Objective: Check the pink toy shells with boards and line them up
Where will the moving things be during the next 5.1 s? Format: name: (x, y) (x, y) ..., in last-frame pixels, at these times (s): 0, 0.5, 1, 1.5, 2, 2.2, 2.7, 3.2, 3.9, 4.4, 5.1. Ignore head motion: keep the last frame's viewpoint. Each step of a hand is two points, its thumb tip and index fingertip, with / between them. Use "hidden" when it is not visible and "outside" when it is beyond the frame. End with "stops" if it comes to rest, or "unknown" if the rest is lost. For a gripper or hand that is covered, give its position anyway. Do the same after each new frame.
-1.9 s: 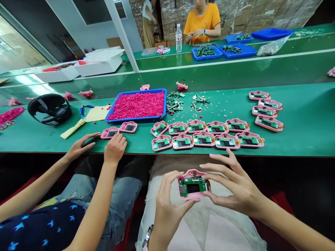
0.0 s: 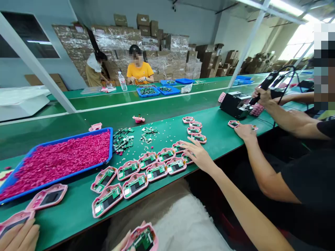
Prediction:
pink toy shell: (142, 248) (140, 242) (70, 207) (85, 195) stops
pink toy shell: (48, 197) (48, 197) (48, 197) (48, 197) (56, 200) (56, 201) (55, 203) (53, 206) (58, 216) (137, 237) outside
green circuit board: (140, 249) (139, 242) (70, 207) (85, 195) stops
green circuit board: hidden hidden hidden hidden hidden hidden hidden (154, 148) (158, 152) (145, 235) outside
right hand: (183, 151)/(177, 148) outside/(141, 220) (169, 228)/(157, 219) (150, 146)/(148, 144) (149, 142)/(149, 143) (153, 142)/(146, 143) (155, 145)/(149, 145) (159, 149)/(158, 147) (165, 154)/(161, 151) (162, 229)/(152, 220) (167, 245)/(153, 239)

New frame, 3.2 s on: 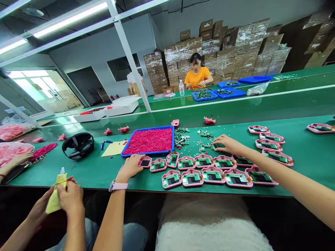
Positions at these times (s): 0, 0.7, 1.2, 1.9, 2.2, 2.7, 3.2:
pink toy shell: (145, 162) (151, 168) (200, 210) (209, 232) (205, 227) (194, 217) (147, 180)
green circuit board: (208, 146) (217, 151) (204, 214) (208, 233) (204, 225) (192, 218) (147, 180)
left hand: (146, 163)/(144, 155) (152, 173)/(143, 159) (207, 227)/(189, 188) (210, 230)/(208, 221) (202, 221)/(197, 209) (184, 209)/(176, 200) (147, 179)/(142, 180)
right hand: (215, 149)/(213, 147) (225, 156)/(220, 151) (220, 220)/(211, 206) (227, 236)/(215, 221) (219, 230)/(211, 206) (215, 225)/(208, 203) (223, 238)/(214, 227)

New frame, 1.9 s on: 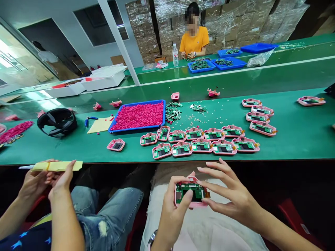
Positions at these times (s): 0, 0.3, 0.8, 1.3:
pink toy shell: (191, 192) (187, 189) (178, 183) (135, 155)
green circuit board: (189, 193) (186, 188) (177, 182) (135, 155)
left hand: (192, 191)/(191, 184) (185, 185)/(181, 176) (169, 177)/(163, 170) (134, 154)/(129, 155)
right hand: (206, 194)/(197, 183) (200, 190)/(194, 172) (196, 187)/(193, 170) (202, 194)/(196, 187)

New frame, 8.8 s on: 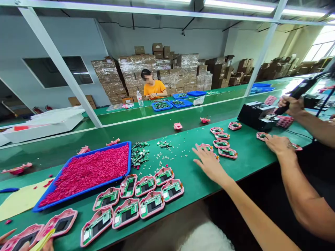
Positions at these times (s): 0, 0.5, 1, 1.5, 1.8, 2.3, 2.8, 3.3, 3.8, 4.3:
pink toy shell: (106, 199) (106, 199) (106, 199) (106, 199) (106, 199) (106, 199) (117, 203) (145, 193) (151, 190) (151, 190)
pink toy shell: (97, 227) (97, 227) (97, 227) (97, 227) (97, 227) (97, 227) (97, 227) (100, 233) (154, 206) (155, 208)
pink toy shell with board: (128, 186) (128, 186) (128, 186) (128, 186) (128, 186) (128, 186) (136, 189) (160, 181) (169, 177) (170, 176)
pink toy shell with board: (145, 185) (145, 185) (145, 185) (145, 185) (145, 185) (145, 185) (155, 190) (179, 181) (183, 180) (187, 179)
pink toy shell with board: (126, 213) (126, 213) (126, 213) (126, 213) (126, 213) (129, 217) (131, 221) (164, 206) (178, 200) (178, 200)
pink toy shell with board: (152, 206) (152, 206) (152, 206) (152, 206) (152, 206) (152, 206) (165, 209) (193, 196) (198, 193) (198, 193)
pink toy shell with board: (164, 176) (164, 176) (162, 178) (203, 152) (205, 152) stops
pink toy shell with board: (172, 190) (172, 190) (171, 195) (210, 163) (206, 162) (211, 163) stops
pink toy shell with board: (207, 148) (199, 135) stops
pink toy shell with board: (215, 158) (209, 150) (205, 143) stops
green circuit board: (106, 199) (106, 199) (106, 199) (106, 199) (106, 199) (106, 199) (117, 203) (145, 193) (151, 190) (151, 190)
green circuit board: (97, 227) (97, 227) (97, 227) (97, 227) (97, 227) (97, 227) (97, 227) (100, 233) (154, 206) (155, 208)
right hand: (193, 162)/(188, 153) (194, 141)/(194, 137) (162, 189)/(155, 179) (204, 157)/(198, 152) (193, 156)/(189, 151) (95, 244)/(102, 209) (113, 237)/(114, 212) (149, 219)/(143, 200) (166, 178)/(157, 172) (171, 169)/(168, 169)

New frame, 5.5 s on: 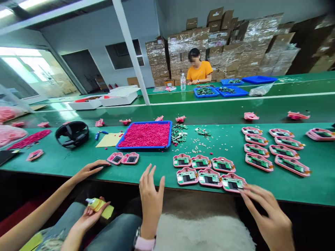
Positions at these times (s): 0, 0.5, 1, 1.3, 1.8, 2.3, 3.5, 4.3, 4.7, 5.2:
pink toy shell: (130, 159) (132, 164) (165, 172) (164, 172) (164, 171) (157, 178) (188, 203) (180, 203) (159, 179) (166, 171)
green circuit board: hidden hidden hidden hidden (191, 136) (185, 144) (187, 205) (180, 203) (159, 179) (166, 171)
left hand: (162, 177)/(155, 167) (141, 171)/(138, 167) (161, 184)/(159, 169) (160, 181)/(152, 165) (161, 178)/(155, 168) (155, 185)/(148, 176) (186, 222)/(176, 190) (177, 198)/(176, 192) (159, 177)/(157, 176) (163, 167)/(163, 166)

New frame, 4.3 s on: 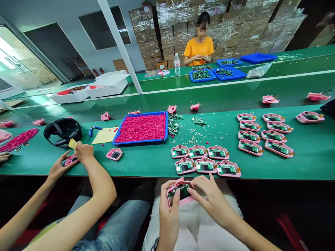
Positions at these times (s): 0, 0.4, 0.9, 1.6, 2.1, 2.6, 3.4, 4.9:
pink toy shell: (180, 192) (158, 172) (164, 163) (165, 151) stops
pink toy shell: (114, 154) (114, 154) (114, 154) (114, 154) (125, 159) (160, 164) (164, 165) (182, 184)
green circuit board: (180, 192) (158, 172) (164, 163) (165, 151) stops
left hand: (177, 190)/(175, 183) (158, 171)/(156, 169) (162, 160)/(162, 158) (144, 150)/(137, 147) (140, 160)/(132, 156) (174, 175)/(168, 163) (159, 172)/(155, 162) (80, 155)/(95, 156)
right hand: (188, 191)/(188, 192) (186, 187)/(185, 174) (195, 192)/(190, 182) (197, 193)/(192, 186) (188, 165)/(181, 164) (172, 138)/(171, 139) (176, 139)/(174, 140) (170, 175)/(167, 176)

